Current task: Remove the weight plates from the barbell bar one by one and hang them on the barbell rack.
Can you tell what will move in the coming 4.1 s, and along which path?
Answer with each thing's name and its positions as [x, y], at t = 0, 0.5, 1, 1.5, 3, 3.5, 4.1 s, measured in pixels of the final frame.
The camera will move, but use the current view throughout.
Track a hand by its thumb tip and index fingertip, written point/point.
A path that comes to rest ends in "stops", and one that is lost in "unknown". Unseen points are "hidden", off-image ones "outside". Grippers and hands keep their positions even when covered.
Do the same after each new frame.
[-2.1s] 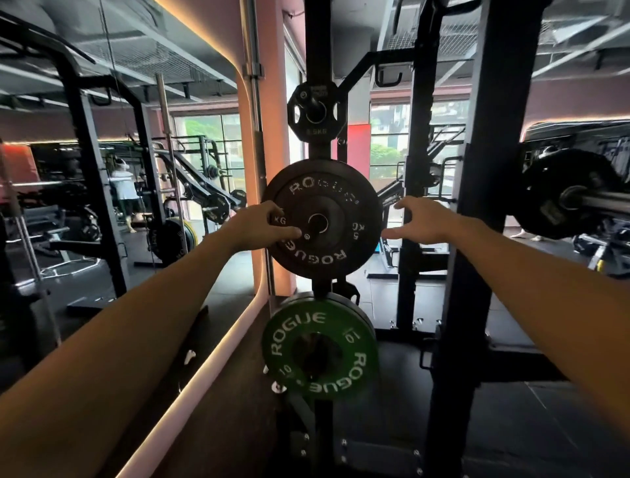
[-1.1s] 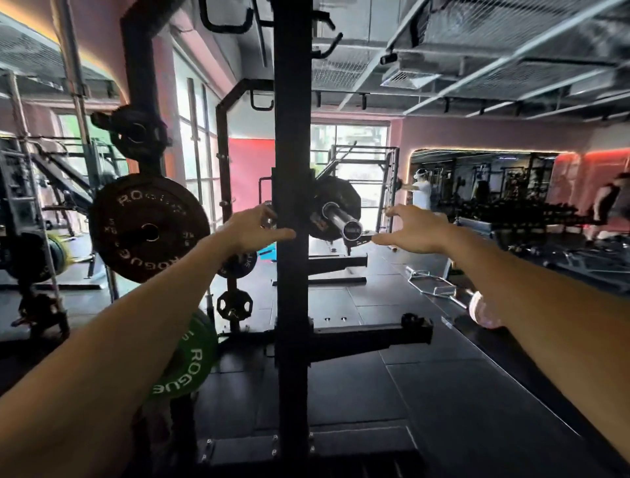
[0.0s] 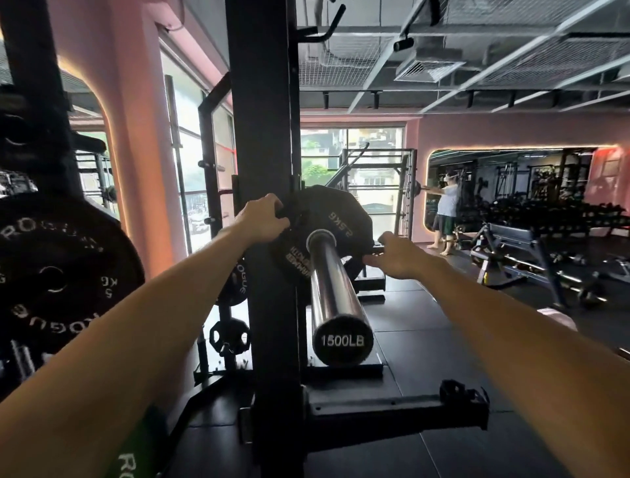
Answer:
black 2.5 kg Hammer Strength plate: [322, 239] [322, 237] [324, 240] [329, 271] hidden outside outside
left hand: [287, 221]/[278, 208] [291, 223]/[295, 193] [287, 243]/[289, 211] [273, 265]/[276, 245] unknown
right hand: [363, 258]/[380, 245] [354, 259]/[363, 224] [355, 242]/[359, 225] [381, 263]/[382, 249] unknown

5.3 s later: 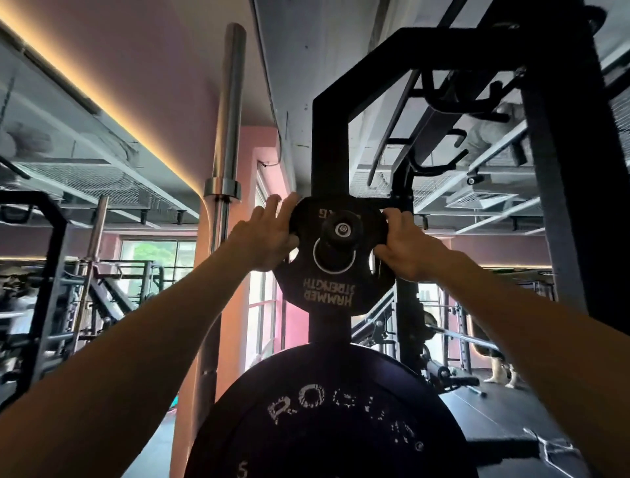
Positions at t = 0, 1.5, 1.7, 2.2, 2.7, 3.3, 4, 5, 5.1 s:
left hand: [298, 235]/[297, 196] outside/[621, 472] unknown
right hand: [374, 248]/[381, 221] outside unknown

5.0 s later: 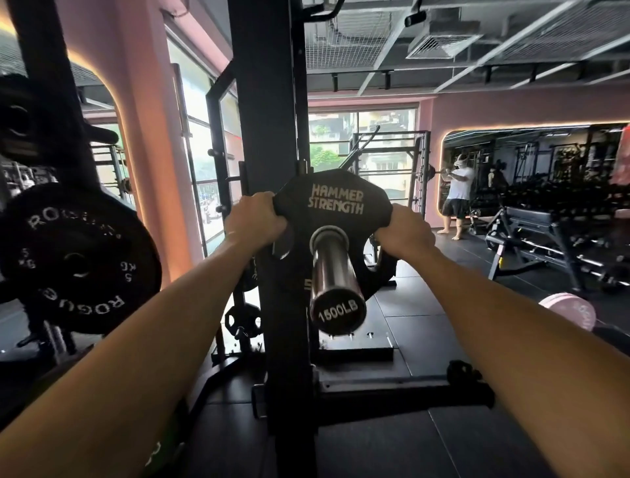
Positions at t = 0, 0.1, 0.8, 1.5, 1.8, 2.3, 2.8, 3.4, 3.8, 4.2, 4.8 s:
black 5 kg Hammer Strength plate: [330, 241] [331, 251] [235, 372] outside outside outside outside [49, 278] [74, 269] [64, 267] [63, 269]
left hand: [275, 219]/[276, 210] [269, 224]/[270, 214] outside/[16, 266] outside outside outside outside [2, 263]/outside [33, 256]/[26, 243] [24, 260]/[19, 238] outside
right hand: [383, 232]/[383, 222] [392, 239]/[391, 227] [403, 343]/[432, 353] outside outside outside [15, 281]/[29, 274] [73, 264]/[94, 237] [98, 258]/[116, 236] [89, 264]/[104, 238] outside/[7, 268]

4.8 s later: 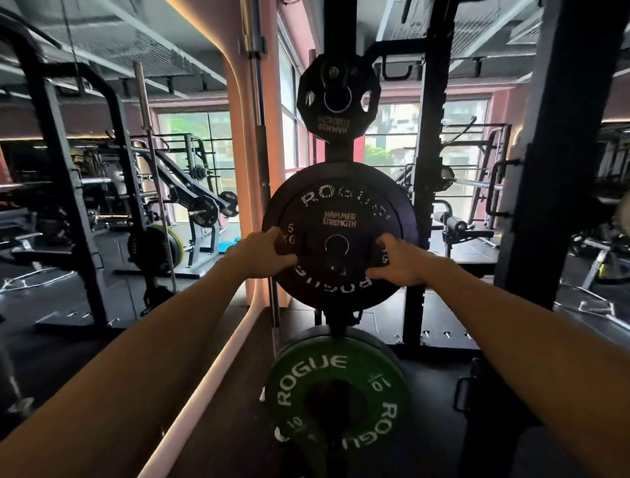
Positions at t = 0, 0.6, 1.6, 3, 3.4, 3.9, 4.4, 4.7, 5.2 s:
small white Rogue plate: [624, 213] [624, 213] [624, 213] outside outside outside outside outside [533, 286]
left hand: [300, 259]/[280, 245] [374, 359]/[332, 314] outside outside/[622, 201] outside outside outside outside [438, 243]/[417, 217]
right hand: [366, 273]/[378, 239] [503, 362]/[499, 280] outside outside outside outside outside outside [626, 257]/[601, 260]

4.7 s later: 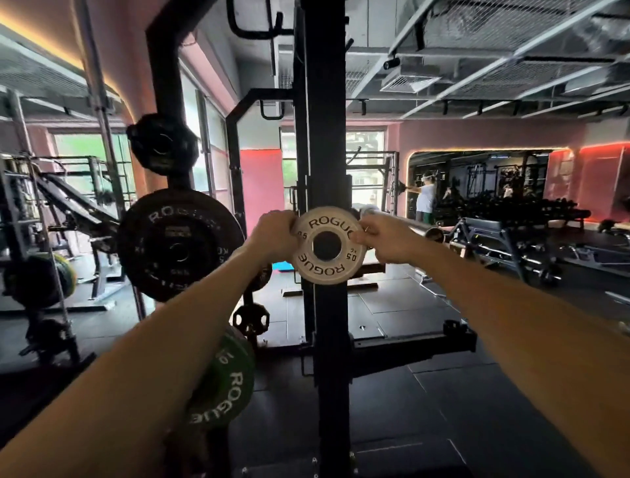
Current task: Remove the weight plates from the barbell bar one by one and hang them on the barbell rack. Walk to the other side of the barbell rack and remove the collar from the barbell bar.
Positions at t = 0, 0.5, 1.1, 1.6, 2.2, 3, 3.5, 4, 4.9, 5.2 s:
small white Rogue plate: [328, 245] [92, 244] [78, 186] [87, 132] [126, 136] [147, 144] [138, 141] hidden hidden hidden
left hand: [294, 235]/[295, 228] [60, 229]/[67, 221] [53, 177]/[58, 168] [69, 124]/[72, 118] [112, 126]/[113, 123] [140, 135]/[131, 129] [178, 212]/[171, 209] [244, 305]/[245, 304] outside outside
right hand: [352, 234]/[356, 238] [126, 230]/[137, 233] [108, 174]/[123, 179] [113, 124]/[123, 129] [147, 129]/[156, 132] [167, 141]/[176, 150] [190, 199]/[204, 201] [268, 313]/[286, 318] outside outside

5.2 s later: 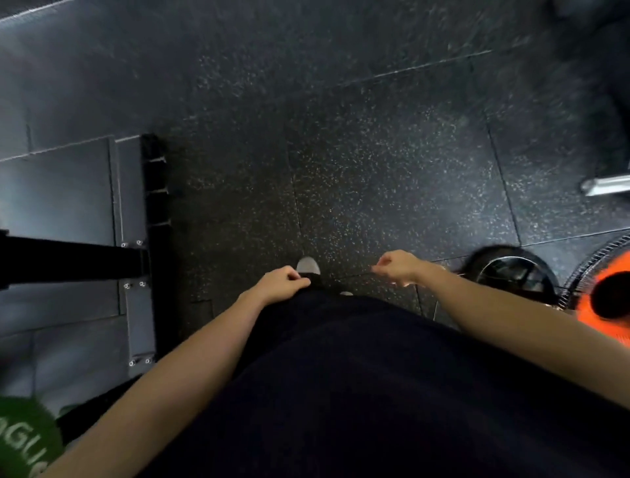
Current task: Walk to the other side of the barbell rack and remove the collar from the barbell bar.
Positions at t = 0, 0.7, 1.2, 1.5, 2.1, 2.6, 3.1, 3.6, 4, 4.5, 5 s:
left hand: [311, 279]/[303, 281] [305, 73]/[301, 84] outside outside outside outside outside outside outside outside outside
right hand: [372, 268]/[379, 271] [380, 57]/[384, 68] outside outside outside outside outside outside outside outside outside

